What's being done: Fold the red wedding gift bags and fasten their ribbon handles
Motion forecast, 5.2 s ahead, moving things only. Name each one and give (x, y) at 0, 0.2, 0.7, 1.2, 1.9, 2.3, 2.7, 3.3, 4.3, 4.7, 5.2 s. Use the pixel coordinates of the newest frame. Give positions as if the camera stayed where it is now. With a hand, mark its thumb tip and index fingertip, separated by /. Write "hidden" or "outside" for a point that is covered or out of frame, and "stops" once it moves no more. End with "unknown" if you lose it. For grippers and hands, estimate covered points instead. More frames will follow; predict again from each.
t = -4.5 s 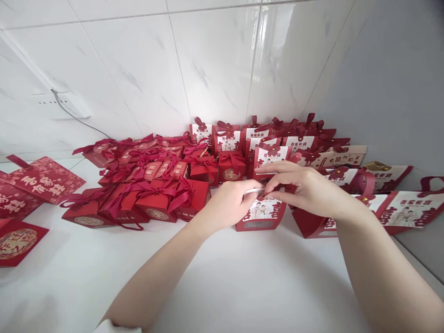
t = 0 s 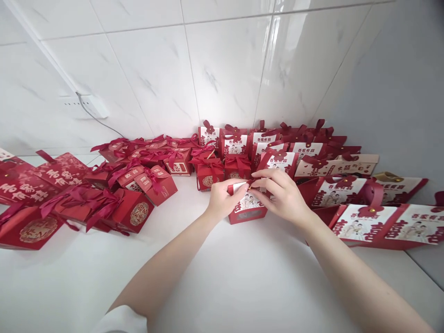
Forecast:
red gift bag with white couple-print flap and strap handle: (248, 202) (247, 203) (247, 204) (246, 204) (246, 205) (247, 205) (248, 207) (250, 207) (251, 207) (252, 212) (246, 230)
left hand: (248, 185)/(248, 183) (247, 185)/(248, 183) (248, 187)/(249, 181) (248, 189)/(251, 181) (249, 186)/(251, 183) (247, 188)/(250, 184) (249, 190)/(252, 186) (253, 191)/(256, 186) (257, 194)/(254, 189) (254, 199)/(257, 195) (245, 216)/(246, 211)
right hand: (254, 190)/(253, 187) (257, 190)/(252, 189) (257, 191)/(255, 191) (257, 190)/(254, 190) (258, 193)/(256, 193) (260, 191)/(256, 190) (261, 190)/(257, 191) (259, 188)/(259, 180) (261, 189)/(257, 185) (267, 186)/(263, 186) (254, 210)/(245, 185)

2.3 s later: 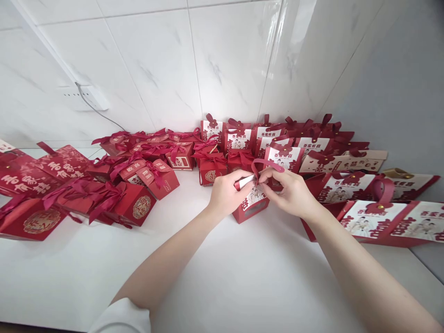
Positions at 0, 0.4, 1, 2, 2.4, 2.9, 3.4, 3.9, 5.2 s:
red gift bag with white couple-print flap and strap handle: (250, 200) (252, 201) (254, 201) (256, 202) (257, 206) (250, 224) (252, 232) (252, 232) (245, 227)
left hand: (251, 183)/(254, 178) (253, 184)/(256, 181) (257, 185)/(260, 180) (262, 188)/(259, 183) (259, 193)/(261, 189) (250, 210)/(250, 205) (236, 221)/(238, 215) (235, 222)/(235, 213) (241, 215)/(244, 206)
right hand: (264, 186)/(261, 184) (266, 185)/(262, 185) (264, 182)/(264, 174) (265, 183)/(262, 179) (273, 180)/(268, 180) (260, 204)/(251, 179) (270, 189)/(269, 189) (265, 208)/(261, 202) (252, 210)/(248, 210)

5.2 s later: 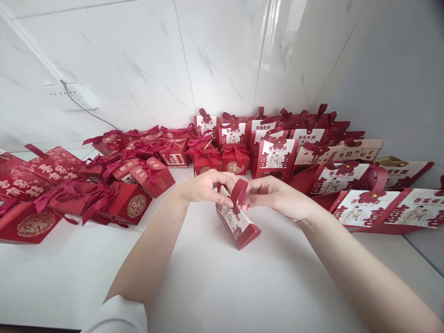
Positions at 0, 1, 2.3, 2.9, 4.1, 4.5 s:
red gift bag with white couple-print flap and strap handle: (237, 222) (239, 220) (240, 216) (244, 218) stops
left hand: (233, 210)/(236, 201) (237, 206)/(235, 195) (241, 201)/(240, 192) (249, 206)/(245, 197) (248, 201)/(245, 200) (246, 202)/(244, 198)
right hand: (243, 205)/(239, 205) (243, 200)/(239, 204) (246, 195)/(245, 203) (256, 195)/(249, 196) (248, 195)/(245, 188) (250, 196)/(246, 193)

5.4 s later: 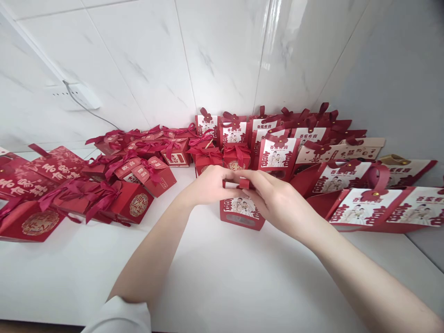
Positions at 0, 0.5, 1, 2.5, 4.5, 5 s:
red gift bag with white couple-print flap and strap handle: (243, 207) (245, 208) (242, 212) (237, 195) stops
left hand: (246, 194)/(246, 192) (232, 173)/(223, 177) (245, 195)/(231, 196) (242, 165)/(219, 178) (240, 181)/(232, 187) (238, 182)/(235, 186)
right hand: (249, 190)/(237, 178) (257, 181)/(254, 185) (254, 193)/(249, 197) (251, 184)/(243, 183) stops

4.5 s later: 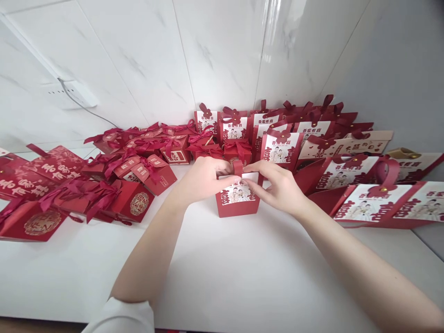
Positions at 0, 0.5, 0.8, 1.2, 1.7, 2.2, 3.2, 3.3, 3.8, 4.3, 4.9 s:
left hand: (240, 179)/(233, 184) (239, 179)/(235, 184) (237, 179)/(236, 181) (234, 179)/(236, 181) (250, 190)/(243, 187) (256, 187)/(244, 194) (241, 175)/(226, 182) (241, 175)/(223, 179) (244, 180)/(224, 182) (241, 175)/(224, 182) (237, 166)/(217, 175)
right hand: (248, 182)/(244, 173) (250, 179)/(245, 177) (249, 180)/(246, 178) (249, 179)/(247, 178) (245, 181)/(247, 173) (247, 178)/(250, 177) (259, 167)/(255, 161) (254, 172)/(250, 171) (252, 173)/(248, 173) (251, 175)/(243, 173) (249, 177)/(241, 173)

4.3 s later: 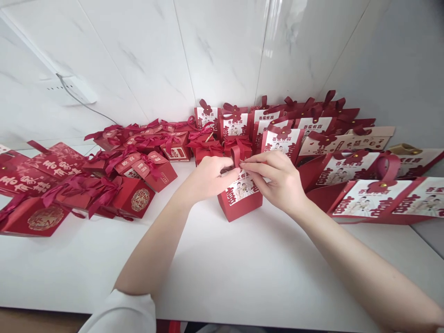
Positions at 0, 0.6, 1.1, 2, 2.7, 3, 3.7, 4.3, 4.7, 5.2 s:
red gift bag with white couple-print flap and strap handle: (240, 192) (239, 190) (242, 191) (241, 191) (240, 193) (240, 194) (226, 196) (235, 183) (240, 187) (240, 182)
left hand: (240, 171)/(224, 177) (236, 162)/(217, 170) (243, 168)/(237, 175) (242, 169)/(236, 175) (237, 174)/(235, 178) (235, 177)/(229, 184) (226, 172)/(219, 176) (223, 163)/(224, 146) (226, 176)/(231, 174) (226, 168)/(233, 154)
right hand: (251, 171)/(242, 169) (248, 173)/(241, 169) (246, 176)/(247, 172) (245, 181)/(247, 173) (248, 175)/(249, 177) (248, 178)/(249, 182) (255, 170)/(259, 184) (259, 173)/(254, 171) (263, 168)/(255, 169) (245, 171)/(245, 165)

